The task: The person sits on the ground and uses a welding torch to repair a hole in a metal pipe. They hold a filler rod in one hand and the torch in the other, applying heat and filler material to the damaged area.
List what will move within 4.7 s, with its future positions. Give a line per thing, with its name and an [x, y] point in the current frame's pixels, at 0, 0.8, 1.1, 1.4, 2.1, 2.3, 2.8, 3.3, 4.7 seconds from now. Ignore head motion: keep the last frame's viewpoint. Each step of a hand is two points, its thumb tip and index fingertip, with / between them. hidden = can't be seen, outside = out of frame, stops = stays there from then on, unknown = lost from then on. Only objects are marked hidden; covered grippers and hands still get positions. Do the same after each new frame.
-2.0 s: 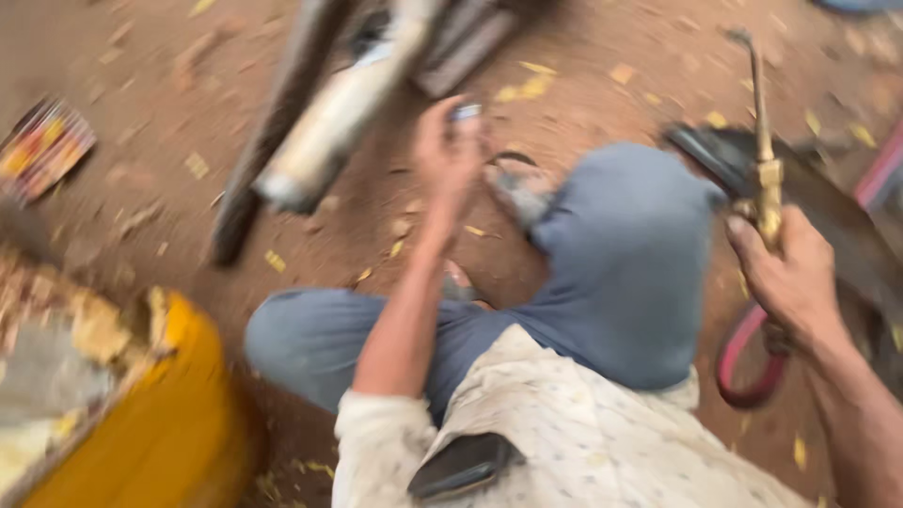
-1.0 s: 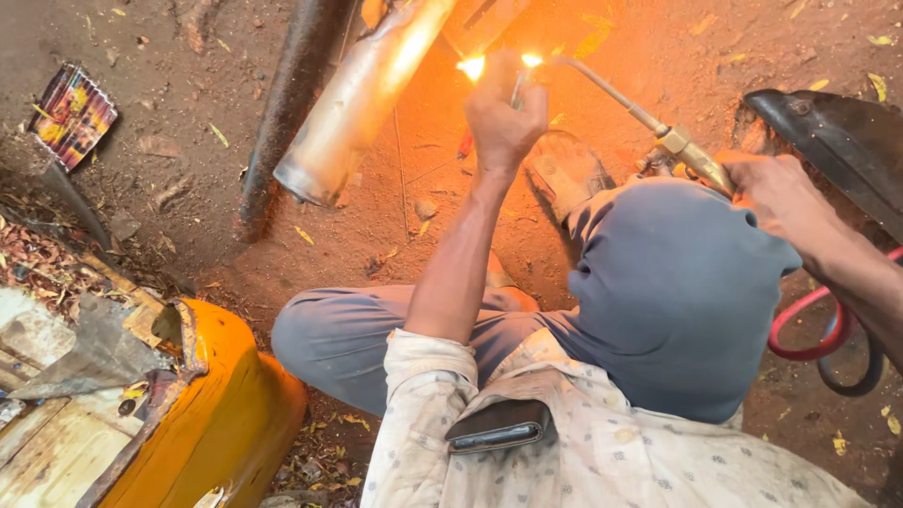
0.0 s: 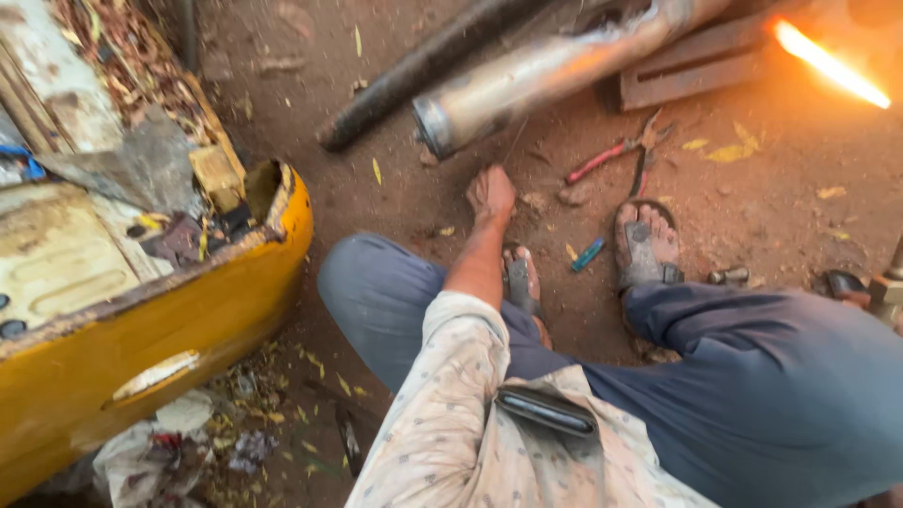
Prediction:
brass gas welding torch: [887, 289] [874, 299] [902, 336] outside [889, 374] outside outside outside outside
long thin filler rod: [519, 134] [519, 134] [519, 134] [519, 134] [569, 177] [631, 163] [685, 183] hidden [539, 238]
left hand: [503, 166]/[505, 165] [504, 291]/[502, 275] [562, 255]/[557, 246] [610, 227]/[588, 179] [638, 164]/[631, 134] [658, 160]/[651, 165] [698, 189]/[666, 206] [687, 414]/[659, 393] [568, 205]/[580, 178]
right hand: [820, 350]/[844, 337] [830, 363]/[852, 349] [830, 394]/[852, 382] [823, 413]/[844, 402] [821, 424]/[843, 417] [849, 417]/[871, 408] [876, 403]/[902, 395] outside/[896, 454] [882, 307]/[884, 314]

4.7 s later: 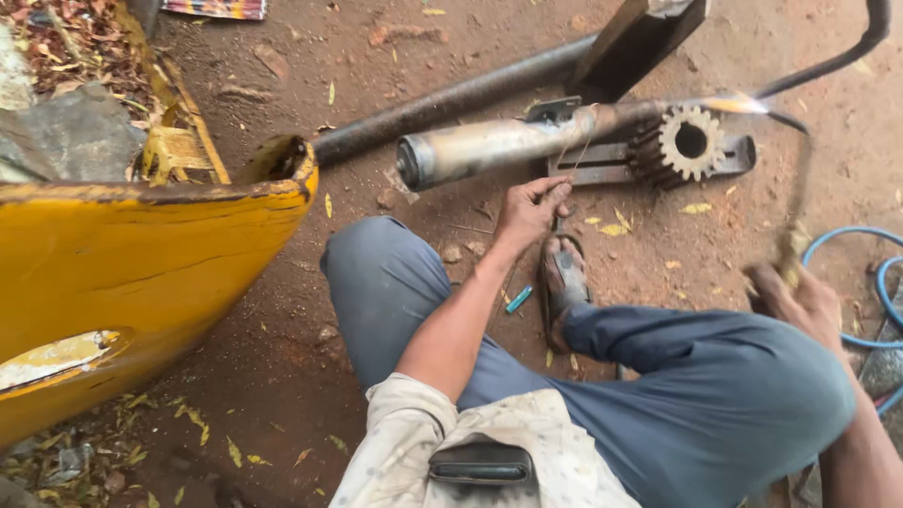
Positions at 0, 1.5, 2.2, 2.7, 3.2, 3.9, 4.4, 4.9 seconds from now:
brass gas welding torch: [793, 243] [607, 227] [608, 223] [610, 222] [612, 221] [615, 205] [599, 204] [603, 203]
long thin filler rod: [543, 205] [532, 212] [533, 219] [533, 219] [526, 219] [511, 194] [496, 170] [444, 114]
left hand: [576, 172]/[579, 160] [556, 196]/[559, 192] [555, 201]/[559, 197] [557, 202]/[559, 195] [557, 199]/[559, 194] [547, 202]/[525, 201] [517, 101]/[521, 83] [507, 124]/[517, 133]
right hand: [755, 267]/[754, 279] [602, 253]/[604, 250] [603, 241]/[607, 248] [604, 241]/[607, 247] [608, 241]/[608, 247] [600, 227]/[602, 241] [586, 229]/[591, 245] [592, 219]/[590, 234]

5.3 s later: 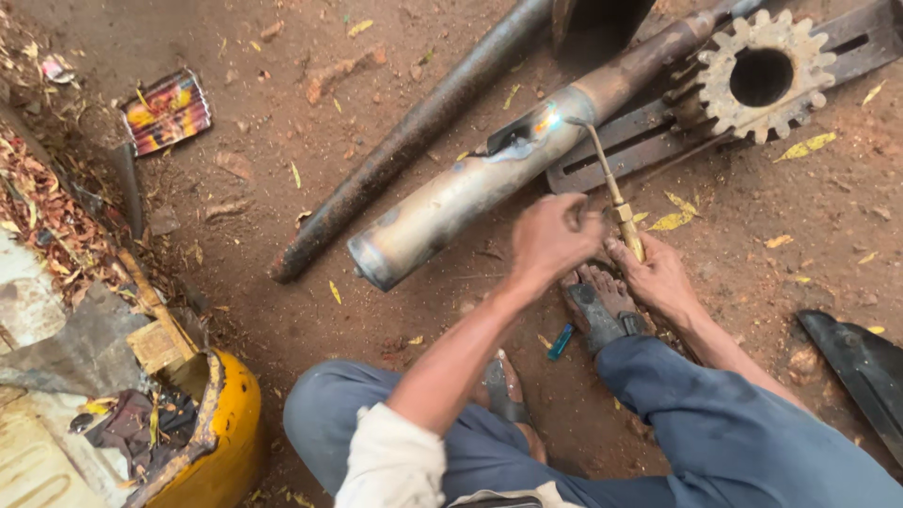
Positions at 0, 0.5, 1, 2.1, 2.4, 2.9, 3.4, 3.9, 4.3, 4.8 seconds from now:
brass gas welding torch: [624, 213] [626, 218] [639, 221] [646, 222] [639, 231] [722, 242] [700, 253] [686, 256] [667, 277] [663, 292]
blue lighter: [562, 340] [562, 340] [562, 340] [562, 340] [562, 340] [562, 340] [568, 338] [549, 302] [530, 266] [494, 264]
long thin filler rod: [593, 212] [636, 200] [625, 200] [609, 171] [560, 215] [497, 272] [498, 282] stops
left hand: [595, 218]/[587, 199] [667, 197]/[638, 224] [677, 182]/[652, 228] [641, 163]/[641, 185] [622, 194]/[602, 189] [480, 311]/[487, 280] [565, 369]/[568, 360] [578, 372]/[576, 367] [538, 276]/[530, 247] [505, 264]/[503, 247]
right hand: [611, 243]/[612, 247] [611, 249]/[609, 260] [616, 283]/[634, 279] [629, 255]/[632, 262] [628, 261]/[634, 277] [694, 269]/[705, 284] [676, 281]/[689, 295] [671, 285]/[687, 296] [661, 309]/[669, 305] [666, 325]/[669, 306]

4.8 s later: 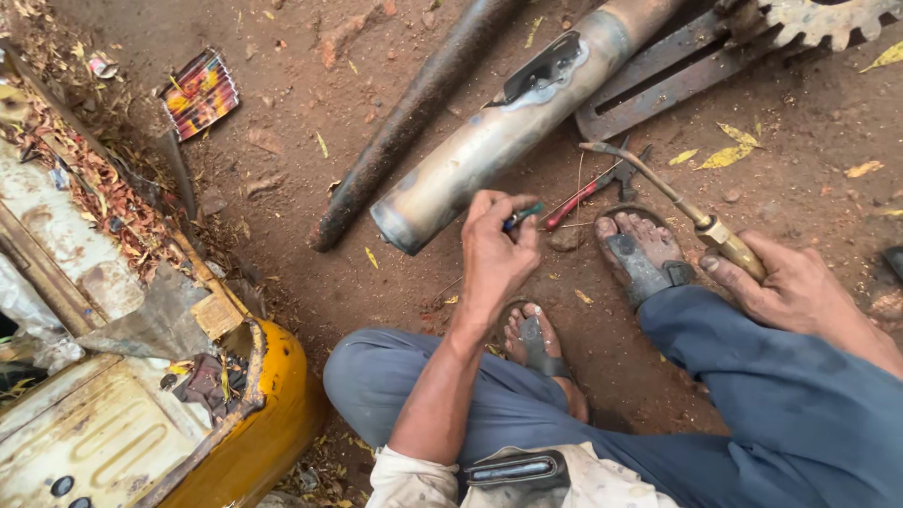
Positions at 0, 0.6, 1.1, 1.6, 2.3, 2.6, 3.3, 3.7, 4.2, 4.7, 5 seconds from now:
brass gas welding torch: [714, 234] [709, 228] [689, 242] [743, 196] [748, 193] [752, 177] [657, 169] stops
blue lighter: [521, 217] [510, 195] [508, 213] [535, 248] [581, 314] stops
long thin filler rod: [530, 235] [530, 235] [530, 235] [530, 235] [530, 235] [501, 237] [398, 210] [410, 207] [418, 201] stops
left hand: [531, 217]/[528, 199] [522, 186]/[501, 158] [515, 205]/[501, 181] [546, 246]/[533, 222] [524, 232]/[528, 224] [517, 247]/[516, 230] [423, 193]/[408, 190] [431, 189]/[418, 187] [435, 188]/[424, 186] stops
right hand: [717, 271]/[721, 250] [713, 263]/[728, 251] [694, 278]/[705, 259] [730, 238]/[750, 227] [708, 239]/[712, 207] [715, 228]/[710, 206] [643, 202]/[653, 215] [640, 202]/[648, 217] [637, 219]/[659, 225] stops

